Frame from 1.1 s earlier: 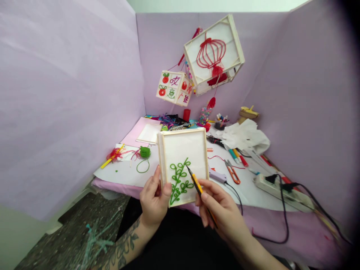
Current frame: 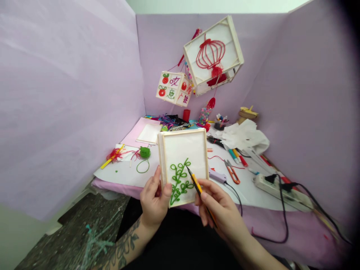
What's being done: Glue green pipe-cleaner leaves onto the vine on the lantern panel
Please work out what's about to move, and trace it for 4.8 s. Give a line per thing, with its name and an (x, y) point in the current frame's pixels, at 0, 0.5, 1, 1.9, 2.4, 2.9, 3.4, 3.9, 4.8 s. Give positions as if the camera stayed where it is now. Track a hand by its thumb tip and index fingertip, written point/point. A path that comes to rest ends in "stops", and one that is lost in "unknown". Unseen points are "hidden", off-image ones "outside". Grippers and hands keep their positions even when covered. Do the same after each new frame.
triangular wooden lantern with green vine: (184, 167) (183, 167) (177, 162) (182, 165) (202, 124) (185, 131) (180, 135) (182, 137) (185, 137)
yellow-handled craft tool: (197, 184) (215, 180) (218, 141) (213, 148) stops
small green pipe-cleaner leaf: hidden hidden hidden hidden (165, 162) (167, 163) (157, 148) (156, 149) hidden
left hand: (167, 183)/(159, 166) (166, 182)/(158, 166) (159, 177)/(150, 162) (158, 178)/(157, 164) (147, 171)/(150, 165) (165, 162)/(167, 158) (157, 149)/(155, 148) (156, 152)/(158, 149) (164, 157)/(167, 153)
right hand: (200, 190)/(195, 182) (218, 185)/(214, 174) (220, 143)/(219, 142) (185, 130)/(185, 134) (210, 99)/(211, 106) (196, 110)/(198, 114) (190, 115)/(190, 119) (192, 124)/(190, 124) (183, 155)/(184, 158)

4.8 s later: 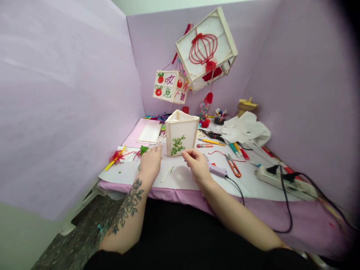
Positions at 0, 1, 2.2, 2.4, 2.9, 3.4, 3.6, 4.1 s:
left hand: (163, 156)/(166, 151) (190, 180)/(187, 187) (195, 183)/(195, 181) (194, 182)/(193, 182) (192, 184)/(194, 184) (186, 176)/(188, 180) stops
right hand: (182, 152)/(183, 155) (186, 179)/(188, 180) (192, 183)/(196, 183) (191, 185)/(194, 185) (192, 186)/(195, 186) (191, 180)/(192, 180) stops

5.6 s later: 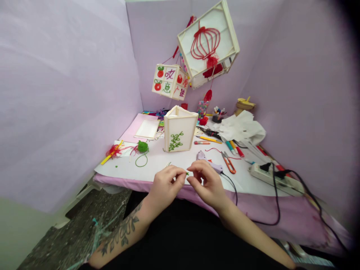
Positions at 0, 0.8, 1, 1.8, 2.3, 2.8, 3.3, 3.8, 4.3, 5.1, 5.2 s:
small green pipe-cleaner leaf: (187, 173) (189, 174) (189, 174) (187, 175) (182, 170) (177, 165) (183, 167) (187, 172) stops
red lighter: (202, 143) (202, 143) (202, 143) (202, 143) (202, 143) (198, 141) (213, 159) (197, 172) (196, 173) stops
left hand: (184, 175)/(187, 177) (188, 177)/(190, 176) (188, 176)/(190, 178) (187, 175)/(187, 180) (182, 171)/(181, 176) (178, 165)/(177, 170) (180, 168)/(181, 172) (183, 175)/(187, 175) stops
right hand: (189, 177)/(188, 172) (190, 173)/(192, 176) (189, 173)/(191, 176) (188, 172)/(190, 175) (210, 143)/(207, 145) (196, 143)/(197, 139) (209, 164)/(208, 160) (194, 174)/(196, 182) (194, 172)/(194, 180) (193, 176)/(194, 183) (192, 175)/(193, 183)

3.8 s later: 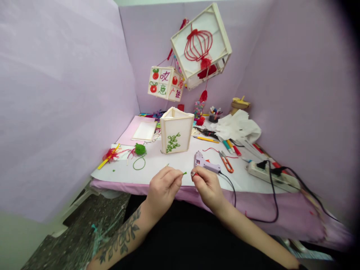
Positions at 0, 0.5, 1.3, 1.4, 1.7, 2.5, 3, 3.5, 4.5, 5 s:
small green pipe-cleaner leaf: (184, 173) (185, 172) (186, 174) (186, 173) (185, 173) (189, 178) (191, 179) (188, 178) stops
red lighter: (193, 174) (192, 175) (191, 177) (191, 177) (190, 177) (204, 170) (205, 171) (205, 172) (213, 174) (208, 174)
left hand: (180, 177)/(184, 177) (181, 174)/(183, 179) (182, 175)/(184, 180) (182, 175)/(184, 179) (181, 176)/(185, 177) (192, 181)/(185, 184) (193, 181)/(186, 184) (189, 178)/(187, 185) (186, 176)/(189, 181) (187, 177)/(184, 183)
right hand: (192, 175)/(194, 184) (191, 174)/(192, 182) (190, 177)/(191, 184) (190, 177)/(191, 184) (189, 177)/(190, 184) (192, 176)/(191, 177) (196, 178)/(192, 174) (207, 174)/(194, 160) (193, 173)/(192, 178) (191, 175)/(189, 171)

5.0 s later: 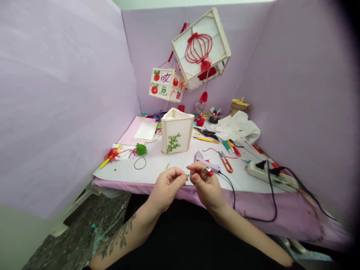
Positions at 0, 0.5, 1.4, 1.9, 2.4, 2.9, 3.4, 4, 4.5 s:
small green pipe-cleaner leaf: (187, 176) (188, 176) (189, 176) (184, 173) (179, 169) (177, 167) (181, 168) (183, 170) (180, 138)
red lighter: (207, 173) (206, 173) (206, 173) (201, 167) (208, 166) (202, 142) (208, 148) stops
left hand: (187, 175)/(184, 181) (186, 177)/(186, 182) (191, 177)/(184, 181) (186, 173)/(181, 178) (178, 169)/(176, 174) (178, 167)/(176, 170) (180, 169)/(180, 171) (180, 175)/(186, 170) (165, 173)/(169, 170)
right hand: (191, 174)/(189, 170) (190, 172)/(191, 176) (190, 172)/(189, 175) (202, 168)/(197, 164) (211, 159)/(207, 167) (199, 136)/(200, 135) (186, 170)/(182, 167) (187, 171)/(183, 169) (182, 137)/(182, 139)

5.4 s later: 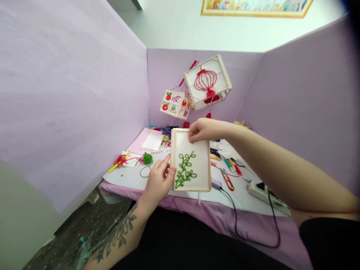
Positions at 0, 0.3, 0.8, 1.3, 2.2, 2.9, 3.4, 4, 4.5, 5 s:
triangular wooden lantern with green vine: (191, 160) (189, 164) (186, 163) (187, 162) (185, 163) (184, 162) (189, 167) (192, 169) stops
small green pipe-cleaner leaf: (192, 143) (192, 147) (197, 148) (198, 152) stops
lavender hot glue gun: (216, 184) (216, 184) (216, 184) (216, 184) (216, 184) (219, 173) (217, 167) (214, 168) stops
left hand: (173, 166)/(171, 154) (174, 168)/(170, 154) (171, 167)/(167, 153) (171, 165)/(168, 153) (170, 169)/(164, 156) (169, 169)/(164, 156) (173, 175)/(169, 159) (176, 177)/(172, 159) stops
right hand: (192, 141)/(192, 142) (189, 146)/(188, 147) (194, 146)/(193, 147) (193, 137)/(194, 135) (203, 157)/(204, 154) (215, 175)/(214, 174) (212, 180)/(208, 177) (211, 179)/(208, 183) (211, 180)/(208, 184) (212, 182)/(210, 185)

